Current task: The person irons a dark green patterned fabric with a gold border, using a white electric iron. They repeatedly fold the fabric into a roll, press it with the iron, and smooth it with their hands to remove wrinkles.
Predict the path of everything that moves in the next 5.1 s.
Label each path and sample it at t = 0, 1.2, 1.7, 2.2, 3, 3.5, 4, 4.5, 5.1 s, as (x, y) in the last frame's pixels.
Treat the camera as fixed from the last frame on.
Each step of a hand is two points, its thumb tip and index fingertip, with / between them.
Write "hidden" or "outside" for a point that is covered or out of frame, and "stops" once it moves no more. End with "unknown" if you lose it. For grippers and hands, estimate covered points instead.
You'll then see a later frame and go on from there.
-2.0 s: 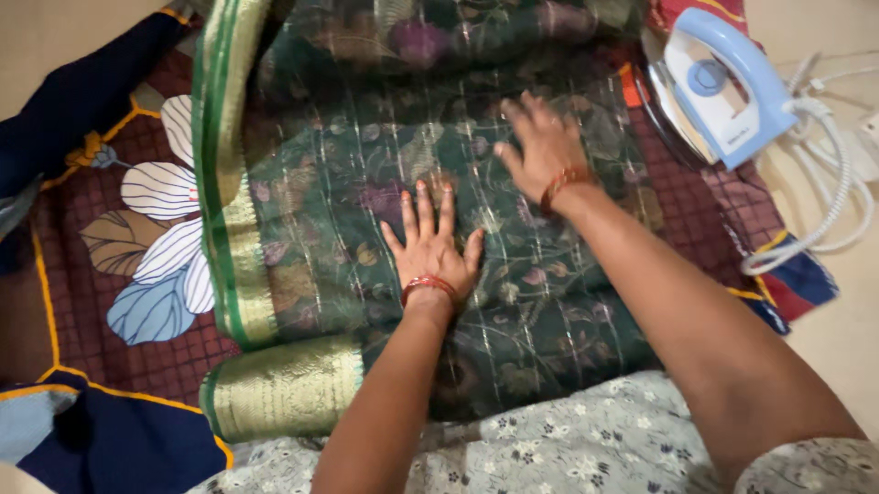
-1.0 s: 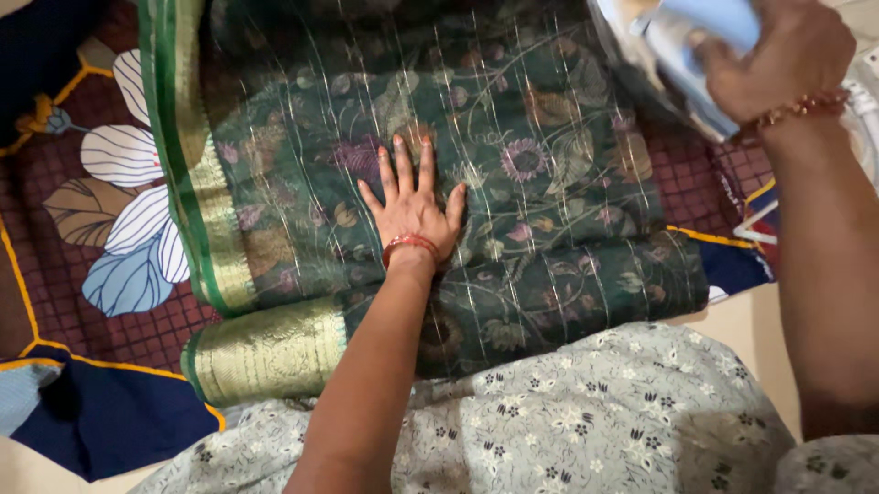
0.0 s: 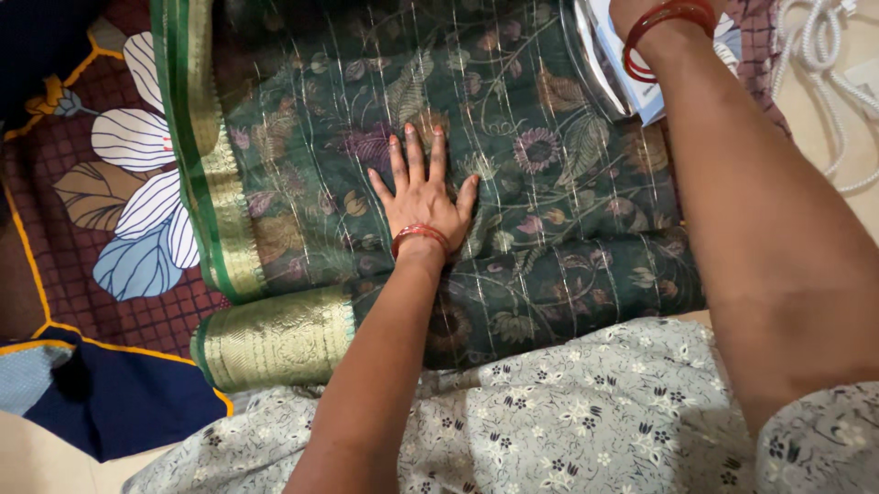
white and light blue electric iron: hidden (546, 49) (507, 174) (471, 220) (369, 83) (347, 197) (332, 224) (270, 125) (247, 181)
left hand: (474, 177)/(434, 126) (470, 176)/(435, 126) (416, 177)/(390, 138) (339, 192)/(292, 155) (382, 223)/(330, 180) (291, 227)/(248, 198) (251, 253)/(199, 225) (246, 267)/(172, 236) (222, 270)/(156, 244)

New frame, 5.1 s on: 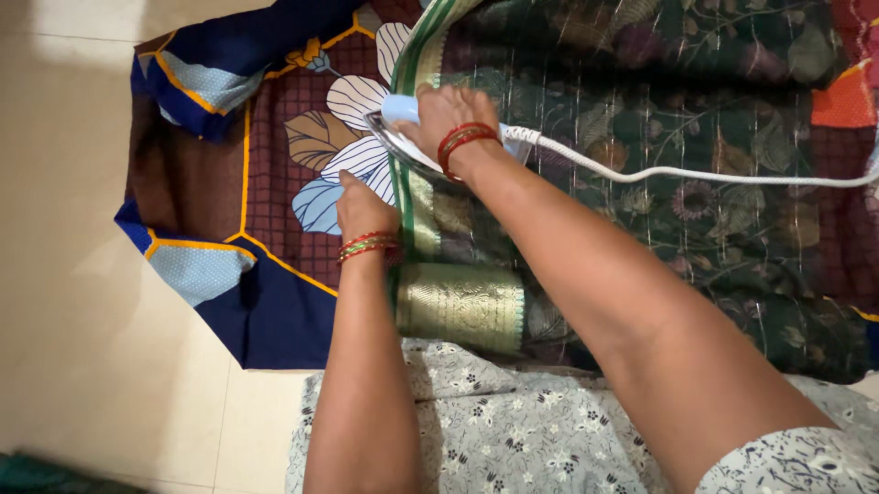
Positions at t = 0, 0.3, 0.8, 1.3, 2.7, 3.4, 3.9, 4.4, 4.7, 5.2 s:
white and light blue electric iron: (433, 134) (427, 165) (470, 213) (502, 153) (618, 144) (675, 143) (733, 148) (787, 77) (783, 142) (862, 110)
left hand: (382, 210)/(334, 174) (368, 197)/(332, 168) (395, 183)/(364, 146) (453, 189)/(431, 151) (528, 165)/(501, 123) (537, 155)/(505, 117) (618, 157)/(595, 113) (671, 159)/(640, 108) stops
right hand: (398, 128)/(427, 108) (394, 163)/(425, 139) (444, 228)/(466, 195) (472, 144)/(511, 124) (590, 127)/(636, 119) (648, 131)/(695, 117) (702, 131)/(754, 121) (756, 45)/(813, 41) (755, 115)/(806, 114) (843, 62)/outside

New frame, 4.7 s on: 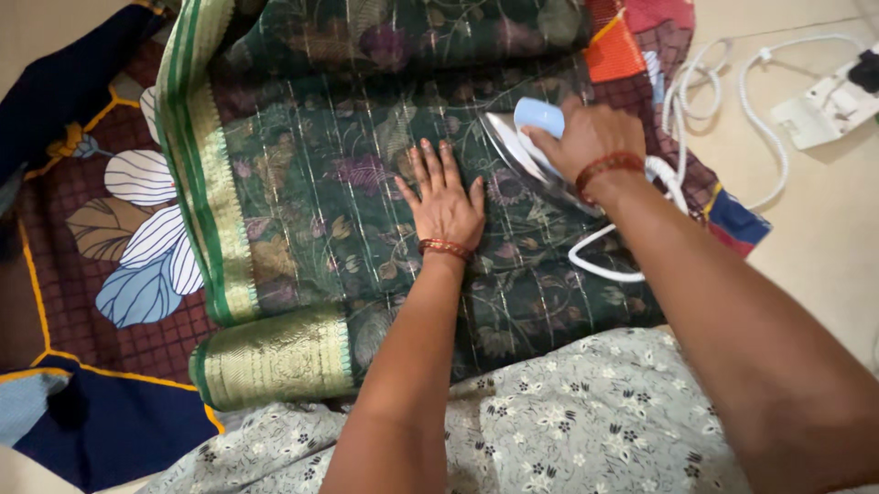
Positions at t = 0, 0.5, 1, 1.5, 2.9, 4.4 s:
white and light blue electric iron: (549, 151) (603, 108) (626, 156) (642, 60) (687, 104) (687, 104)
left hand: (480, 179)/(440, 141) (481, 179)/(442, 141) (481, 181)/(441, 144) (482, 183)/(441, 145) (475, 178)/(433, 139) (471, 202)/(437, 160)
right hand: (525, 130)/(569, 119) (581, 71)/(625, 76) (612, 116)/(653, 120) (625, 17)/outside (753, 77)/(770, 59) (522, 247)/(507, 172)

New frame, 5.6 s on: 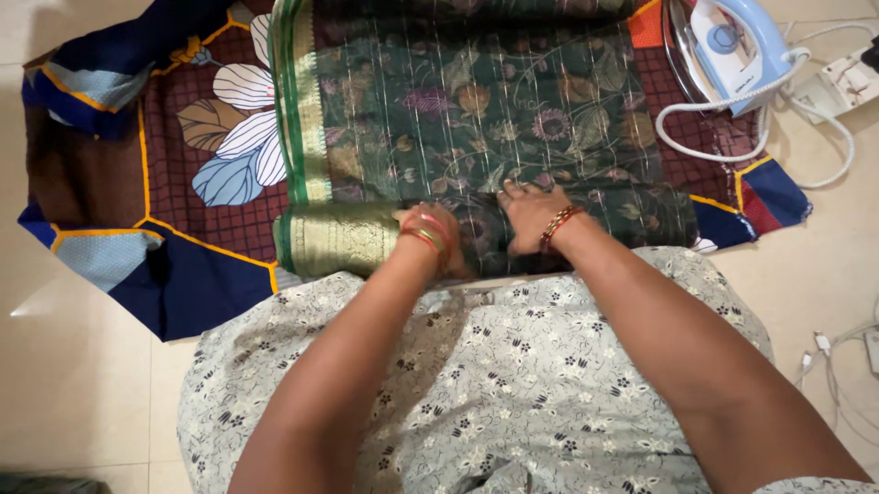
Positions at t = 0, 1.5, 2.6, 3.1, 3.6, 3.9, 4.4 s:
dark green patterned fabric with gold border: (470, 126) (463, 103) (463, 97) (479, 136) (488, 121) (483, 112) (496, 118)
left hand: (451, 249)/(439, 223) (416, 185)/(418, 167) (372, 173)/(370, 166) (389, 217)/(376, 202) (411, 186)/(403, 164) (420, 168)/(411, 152) (341, 69)/(302, 62)
right hand: (514, 253)/(501, 193) (655, 118)/(731, 111) (561, 158)/(542, 135) (573, 207)/(579, 209) (501, 166)/(495, 126) (461, 160)/(472, 108) (462, 166)/(473, 112)

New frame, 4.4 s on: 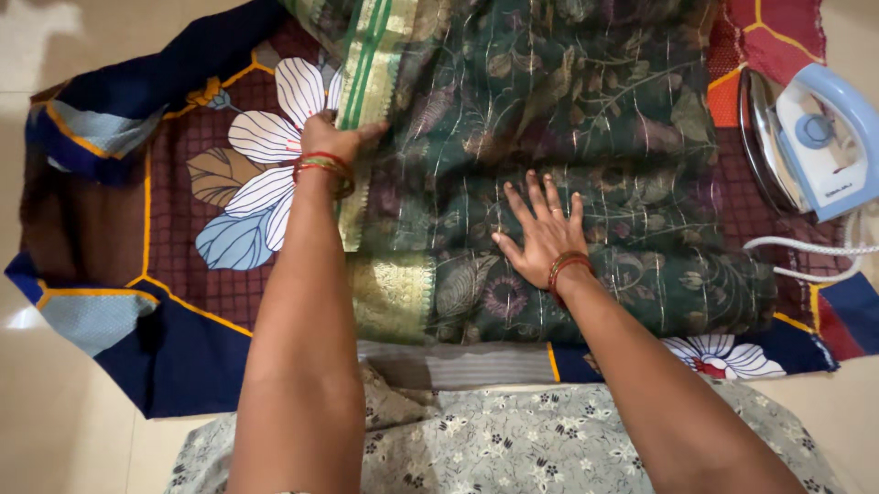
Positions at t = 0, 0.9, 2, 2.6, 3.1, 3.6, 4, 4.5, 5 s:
dark green patterned fabric with gold border: (533, 185) (516, 184) hidden (470, 189) (457, 188) (482, 172) stops
left hand: (377, 130)/(337, 119) (316, 186)/(288, 169) (502, 180)/(475, 133) (498, 195)/(475, 178) (494, 193)/(481, 161) (503, 180)/(477, 130) (504, 177)/(476, 126) (499, 175)/(470, 124) (498, 175)/(466, 124)

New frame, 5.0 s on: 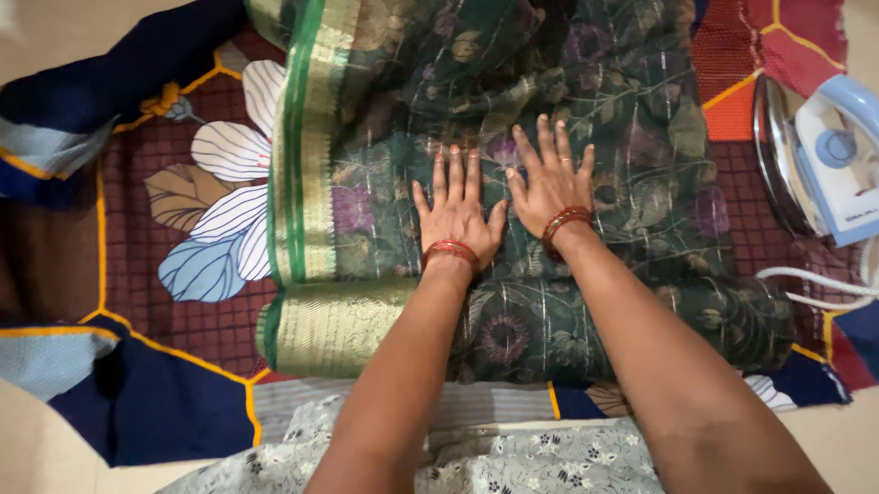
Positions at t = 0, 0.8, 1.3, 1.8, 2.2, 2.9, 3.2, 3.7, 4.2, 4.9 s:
dark green patterned fabric with gold border: (494, 199) (508, 196) (508, 199) (495, 195) (507, 183) (507, 183) (482, 184) stops
left hand: (504, 204)/(468, 150) (381, 53)/(338, 60) (288, 51)/(253, 60) (275, 120)/(246, 102) (288, 112)/(238, 66) (498, 161)/(464, 112) stops
right hand: (511, 175)/(519, 127) (512, 181)/(522, 132) (511, 181)/(523, 128) (504, 177)/(529, 121) (506, 175)/(523, 130) (543, 108)/(553, 96) (609, 22)/outside (626, 2)/outside unknown

